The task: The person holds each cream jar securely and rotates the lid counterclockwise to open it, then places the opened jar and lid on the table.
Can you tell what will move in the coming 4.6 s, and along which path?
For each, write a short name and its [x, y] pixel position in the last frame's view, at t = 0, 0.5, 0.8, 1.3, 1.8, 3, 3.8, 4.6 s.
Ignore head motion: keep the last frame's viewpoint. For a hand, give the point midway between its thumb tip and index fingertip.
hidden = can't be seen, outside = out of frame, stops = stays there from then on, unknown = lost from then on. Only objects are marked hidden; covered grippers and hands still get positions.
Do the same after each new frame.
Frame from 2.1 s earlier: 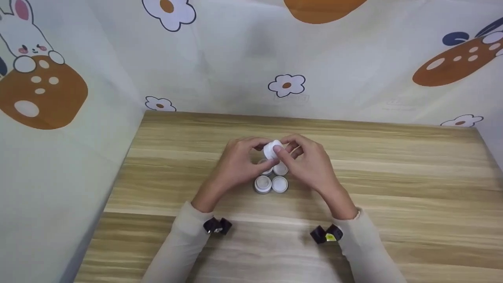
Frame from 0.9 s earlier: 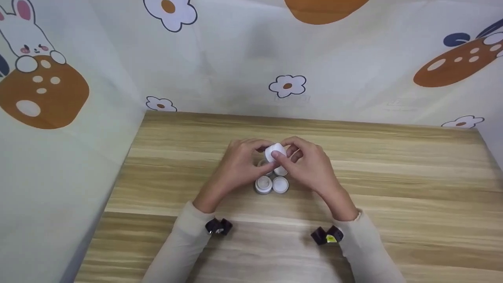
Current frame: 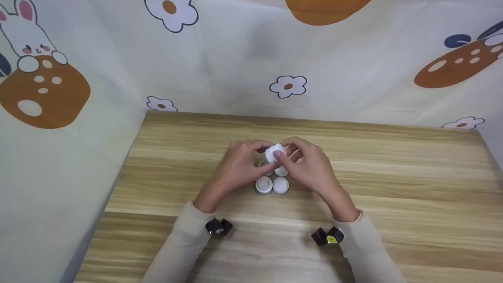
small white cream jar: [271, 155] [271, 155] [271, 155] [272, 157] [272, 156] [269, 155] [265, 149] [255, 146]
left hand: [274, 158] [274, 158] [274, 157] [273, 160] [274, 159] [271, 158] [263, 153] [253, 148]

